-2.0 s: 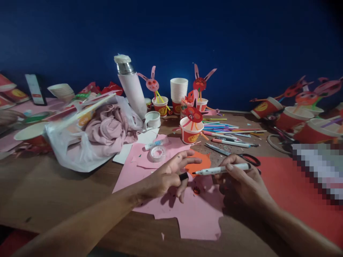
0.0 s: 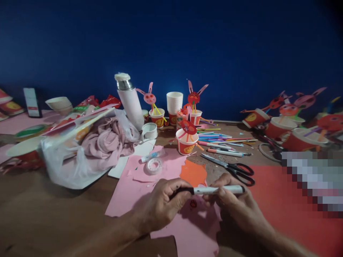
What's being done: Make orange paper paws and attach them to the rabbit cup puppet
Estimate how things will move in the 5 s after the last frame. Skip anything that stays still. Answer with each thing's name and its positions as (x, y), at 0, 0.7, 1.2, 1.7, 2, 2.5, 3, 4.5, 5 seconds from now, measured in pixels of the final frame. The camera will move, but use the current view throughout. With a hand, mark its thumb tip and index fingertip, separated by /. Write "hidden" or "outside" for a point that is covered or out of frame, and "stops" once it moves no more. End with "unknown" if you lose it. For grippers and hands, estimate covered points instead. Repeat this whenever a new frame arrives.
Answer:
white marker pen: (217, 190) (219, 167) (208, 164) (211, 167) stops
black marker cap: (188, 191) (200, 157) stops
small orange paper paw: (193, 204) (193, 204) (193, 204) (193, 204) (193, 203) (195, 202) (197, 193) (196, 205) (197, 192)
left hand: (190, 193)/(194, 196) (179, 175)/(184, 178) (179, 177)/(183, 181) (180, 184)/(185, 190) (180, 184)/(185, 190) (186, 187)/(191, 187) (194, 199)/(196, 205) (194, 205)/(193, 203) (194, 193)/(193, 196)
right hand: (216, 186)/(213, 190) (222, 171)/(215, 167) (207, 180)/(204, 185) (195, 202)/(191, 197) (194, 201)/(192, 198) (200, 206)/(197, 206) (201, 195)/(199, 195) (204, 205)/(196, 205) (201, 192)/(201, 196)

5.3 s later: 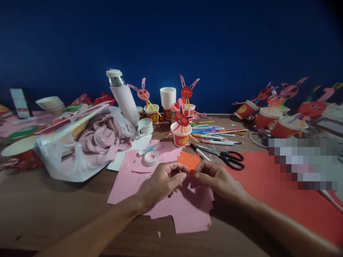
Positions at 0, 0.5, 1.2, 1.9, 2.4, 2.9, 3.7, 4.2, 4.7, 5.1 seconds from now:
small orange paper paw: (192, 173) (190, 176) (190, 186) (176, 181) (164, 176) (135, 138) hidden hidden hidden (192, 159)
white and blue glue pen: (147, 150) (147, 150) (147, 150) (147, 150) hidden hidden (176, 159) (168, 161) (188, 160) (190, 148)
left hand: (186, 174)/(188, 174) (189, 177)/(189, 179) (183, 188)/(190, 190) (173, 192)/(179, 194) (170, 180)/(174, 182) (131, 140)/(135, 138) (173, 139)/(174, 140) (171, 140)/(167, 145) (183, 147)/(181, 147) (191, 157)/(190, 158)
right hand: (194, 173)/(196, 177) (193, 179)/(194, 182) (188, 163)/(184, 167) (147, 163)/(148, 161) (150, 147)/(145, 146) (152, 144)/(150, 141) (176, 167)/(173, 156) (200, 156)/(200, 160) (187, 167)/(180, 156) (193, 157)/(189, 152)

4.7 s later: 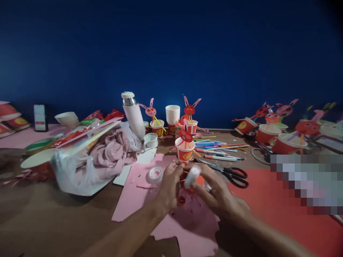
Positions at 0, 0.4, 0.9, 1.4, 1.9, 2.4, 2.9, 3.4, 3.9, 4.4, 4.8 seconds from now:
small orange paper paw: hidden (196, 175) (196, 173) (196, 174) (196, 173) (194, 171) stops
white and blue glue pen: (192, 176) (194, 164) (188, 165) (188, 164) (190, 165) (189, 163) (187, 164) stops
left hand: (188, 163)/(186, 163) (196, 174)/(195, 174) (196, 171)/(196, 172) (196, 172)/(196, 172) (196, 172)/(196, 173) (194, 170)/(192, 168) (194, 171)/(193, 171) (192, 168)/(191, 167) (192, 169)/(191, 169) stops
right hand: (192, 184)/(185, 172) (198, 173)/(194, 168) (196, 174)/(193, 185) (200, 169)/(199, 184) (200, 167)/(202, 187) (199, 168)/(200, 179) (195, 173)/(195, 181) (194, 175)/(195, 182) (193, 174)/(197, 186) (196, 170)/(198, 188) (196, 171)/(197, 185)

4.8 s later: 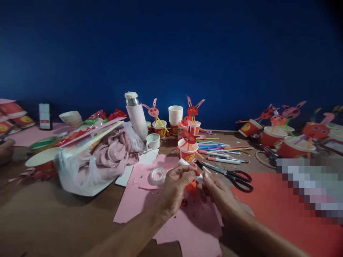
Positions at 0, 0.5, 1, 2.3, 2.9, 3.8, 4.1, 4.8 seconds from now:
small orange paper paw: (197, 173) (198, 174) (201, 178) (184, 162) (185, 163) stops
white and blue glue pen: (189, 168) (189, 168) (191, 169) (199, 169) stops
left hand: (196, 173)/(196, 172) (197, 174)/(197, 173) (200, 176)/(200, 177) (184, 165)/(188, 162) (183, 169)/(190, 165) stops

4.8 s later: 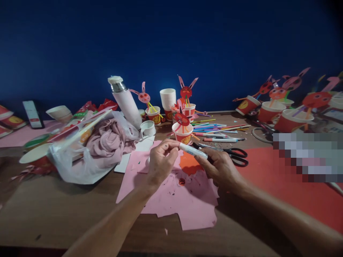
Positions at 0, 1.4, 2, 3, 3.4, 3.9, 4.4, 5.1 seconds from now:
small orange paper paw: (178, 147) (178, 146) (168, 135) (166, 134) (186, 151) (200, 165) (207, 140) (202, 136)
white and blue glue pen: (193, 151) (194, 148) (192, 154) (165, 164) hidden hidden hidden (166, 159)
left hand: (176, 149)/(182, 147) (176, 147)/(179, 147) (167, 137)/(166, 136) (165, 136)/(165, 135) (185, 150)/(185, 151) (201, 163)/(197, 166) (194, 152)/(198, 148) (201, 145)/(201, 138)
right hand: (197, 156)/(200, 163) (199, 151)/(203, 162) (196, 156)/(193, 158) (171, 163)/(177, 167) (206, 154)/(202, 155) (207, 164)/(200, 165) (212, 142)/(210, 143) (206, 136)/(205, 139)

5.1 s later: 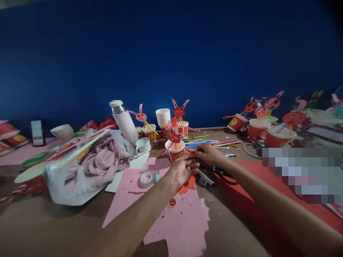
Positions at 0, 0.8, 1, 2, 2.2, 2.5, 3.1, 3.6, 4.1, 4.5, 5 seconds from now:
small orange paper paw: (193, 153) (194, 152) (194, 152) (197, 162) (196, 162) (196, 162) (194, 156) stops
right hand: (197, 153)/(196, 156) (196, 154)/(197, 156) (198, 151)/(198, 155) (202, 165)/(201, 167) (198, 161)/(199, 162) (198, 166)/(200, 168) (196, 153)/(197, 155) (196, 155)/(197, 158) (196, 155)/(197, 158) (195, 155)/(192, 156) (196, 155)/(193, 157)

